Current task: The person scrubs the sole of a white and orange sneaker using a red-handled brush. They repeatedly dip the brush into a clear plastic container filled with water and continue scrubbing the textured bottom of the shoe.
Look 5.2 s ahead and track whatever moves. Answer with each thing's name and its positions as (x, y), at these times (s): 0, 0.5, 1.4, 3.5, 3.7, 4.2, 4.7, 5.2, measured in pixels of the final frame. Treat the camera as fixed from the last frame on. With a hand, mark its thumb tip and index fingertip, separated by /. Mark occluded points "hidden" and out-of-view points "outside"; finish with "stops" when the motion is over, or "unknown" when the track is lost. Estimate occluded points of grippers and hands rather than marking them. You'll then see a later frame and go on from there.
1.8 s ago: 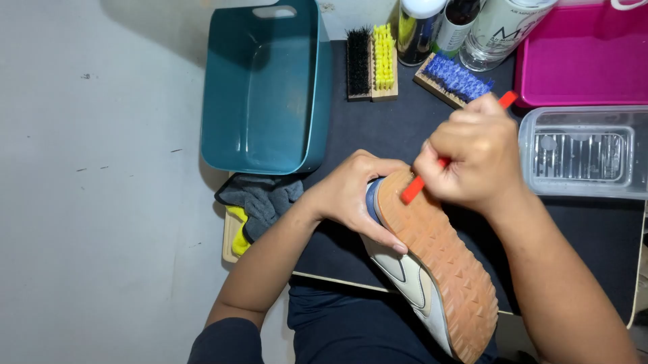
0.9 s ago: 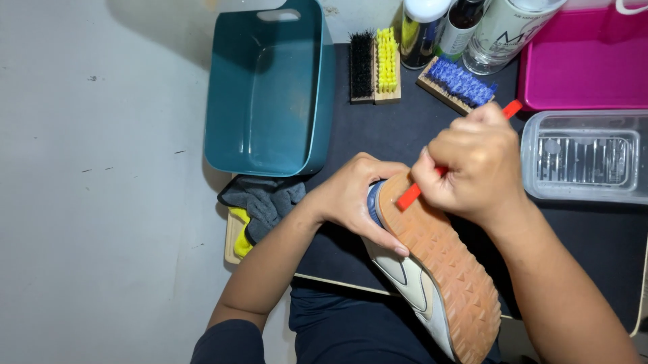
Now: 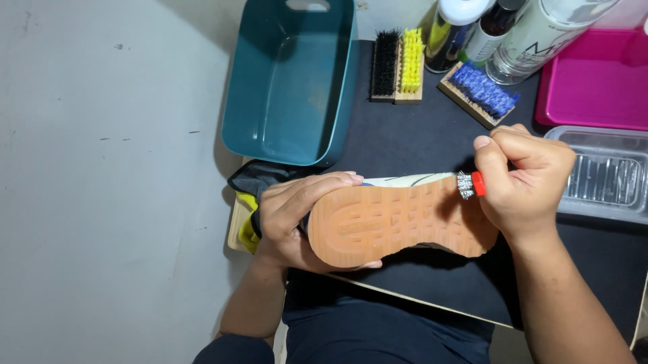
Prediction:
white sneaker with orange sole: (400, 220) (402, 265) (433, 273) (404, 238) (425, 276) (427, 268) (433, 266) (440, 259)
red-handled brush: (501, 167) (480, 180) (442, 191) (442, 181) (443, 182) (450, 181) (473, 177) (479, 173)
left hand: (384, 263)/(349, 183) (367, 280)/(384, 198) (400, 215)/(387, 171) outside/(480, 352) (384, 183)/(385, 155) (403, 159)/(403, 178) (420, 147)/(410, 186) (414, 158)/(437, 181)
right hand: (485, 137)/(517, 183) (454, 152)/(489, 198) (400, 188)/(402, 176) (402, 171)/(410, 174) (408, 168)/(417, 163) (422, 150)/(411, 157) (463, 137)/(434, 147) (469, 132)/(455, 140)

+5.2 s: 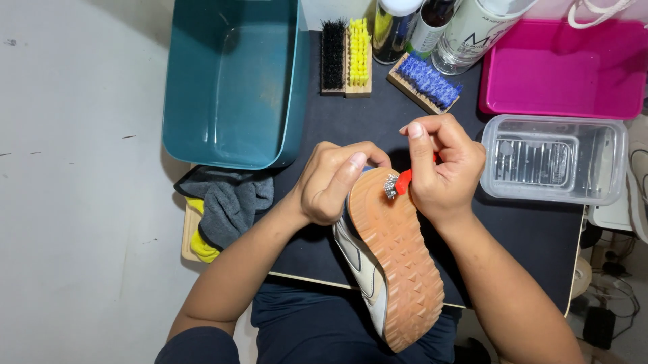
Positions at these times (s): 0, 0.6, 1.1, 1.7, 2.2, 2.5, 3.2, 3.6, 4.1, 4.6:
white sneaker with orange sole: (392, 255) (391, 252) (378, 254) (373, 249) (382, 245) (384, 248) (389, 246) (391, 249) stops
red-handled brush: (427, 165) (423, 160) (416, 141) (414, 113) (386, 131) (377, 127) (400, 108) (400, 116) (382, 133) (391, 125)
left hand: (360, 154)/(387, 175) (372, 209)/(387, 170) (360, 239)/(361, 172) (359, 236)/(352, 169) (361, 232)/(350, 172) (358, 229)/(344, 179) (369, 230)/(352, 175) (371, 232)/(343, 179) (372, 233)/(339, 181) (373, 230)/(355, 170)
right hand: (415, 124)/(403, 132) (410, 122)/(399, 134) (383, 115)/(387, 131) (368, 114)/(396, 145) (351, 123)/(381, 155) (340, 123)/(372, 149) (359, 115)/(386, 138) (360, 117)/(388, 144) (349, 128)/(379, 153) (346, 134)/(378, 158)

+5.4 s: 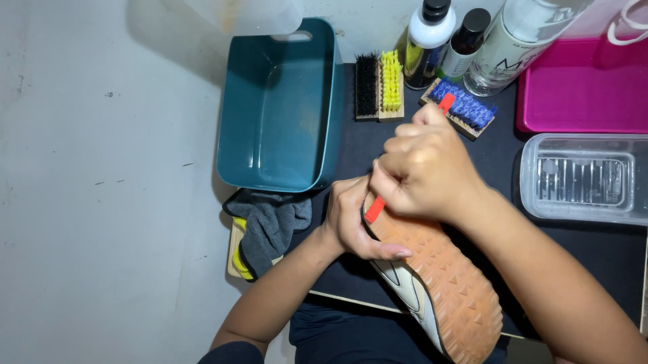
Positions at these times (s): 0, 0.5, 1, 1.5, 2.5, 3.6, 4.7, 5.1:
red-handled brush: (410, 158) (417, 156) (439, 130) (413, 163) outside outside outside outside
left hand: (410, 252)/(378, 205) (412, 251)/(391, 199) (409, 252)/(394, 194) (411, 254)/(392, 201) (411, 245)/(400, 189) (407, 264)/(401, 194) (404, 277)/(404, 196) (405, 271)/(404, 196)
right hand: (379, 155)/(408, 177) (378, 157)/(411, 180) (396, 138)/(424, 160) (379, 159)/(410, 181) (618, 186)/(598, 172) outside/(643, 183) outside outside

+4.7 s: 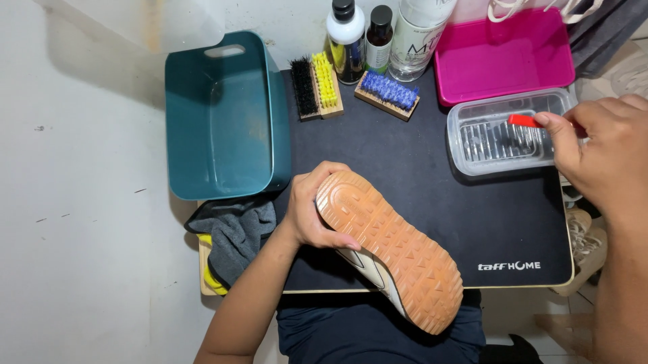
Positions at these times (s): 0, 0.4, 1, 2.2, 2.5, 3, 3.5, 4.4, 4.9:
red-handled brush: (577, 125) (574, 124) (570, 129) (426, 157) (414, 166) (414, 160) (424, 144) (396, 177) (425, 150)
left hand: (361, 249)/(350, 177) (361, 244)/(350, 178) (341, 227)/(350, 177) (334, 224)/(348, 181) (336, 217)/(350, 180) (337, 216)/(350, 180) (336, 216)/(349, 179) (336, 208)/(351, 177) (334, 207)/(351, 179)
right hand: (544, 109)/(573, 136) (548, 110)/(578, 137) (560, 110)/(583, 147) (392, 160)/(417, 174) (381, 167)/(408, 183) (380, 161)/(407, 179) (388, 151)/(414, 167) (365, 178)/(393, 196) (392, 152)/(420, 174)

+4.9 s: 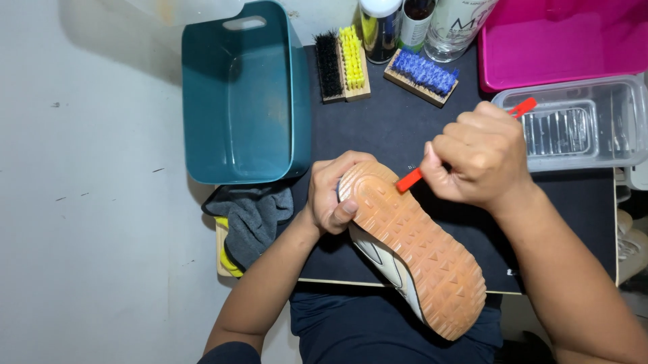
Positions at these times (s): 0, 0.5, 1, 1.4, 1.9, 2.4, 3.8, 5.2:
red-handled brush: (466, 146) (438, 185) (462, 160) (466, 156) (458, 161) (488, 142) (451, 159) (434, 162)
left hand: (358, 204)/(378, 172) (360, 197)/(378, 168) (361, 196)/(379, 167) (358, 199)/(378, 170) (360, 199)/(380, 170) (359, 204)/(380, 172) (366, 201)/(390, 175) (370, 208)/(395, 176)
right hand: (427, 146)/(456, 172) (406, 179)/(440, 198) (430, 155)/(460, 181) (436, 147)/(462, 176) (422, 152)/(454, 179) (444, 136)/(475, 167) (418, 147)/(448, 174) (412, 144)/(437, 177)

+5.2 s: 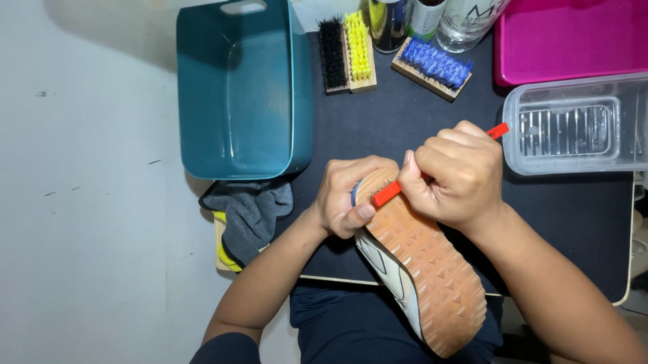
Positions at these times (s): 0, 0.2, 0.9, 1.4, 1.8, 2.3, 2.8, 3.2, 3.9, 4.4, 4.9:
white sneaker with orange sole: (419, 261) (418, 262) (420, 261) (419, 258) (420, 260) (419, 262) (413, 256) (410, 255) (406, 262) stops
red-handled brush: (440, 165) (494, 135) (471, 151) (485, 143) (476, 150) (492, 145) (457, 166) (452, 161) (473, 186) (457, 200) (516, 202)
left hand: (372, 213)/(398, 178) (370, 212)/(395, 178) (367, 208)/(393, 174) (365, 213)/(394, 177) (364, 216)/(393, 177) (360, 219)/(393, 180) (355, 187)/(387, 164) (359, 182)/(386, 165) (354, 187)/(384, 169) (353, 190)/(382, 172) (354, 192)/(379, 170)
right hand: (417, 145)/(443, 180) (457, 121)/(478, 159) (439, 130)/(462, 169) (445, 126)/(468, 167) (436, 130)/(458, 169) (458, 125)/(480, 169) (424, 150)/(448, 184) (418, 147)/(444, 180) (426, 175)/(448, 203) (428, 183)/(449, 211) (473, 174)/(498, 220)

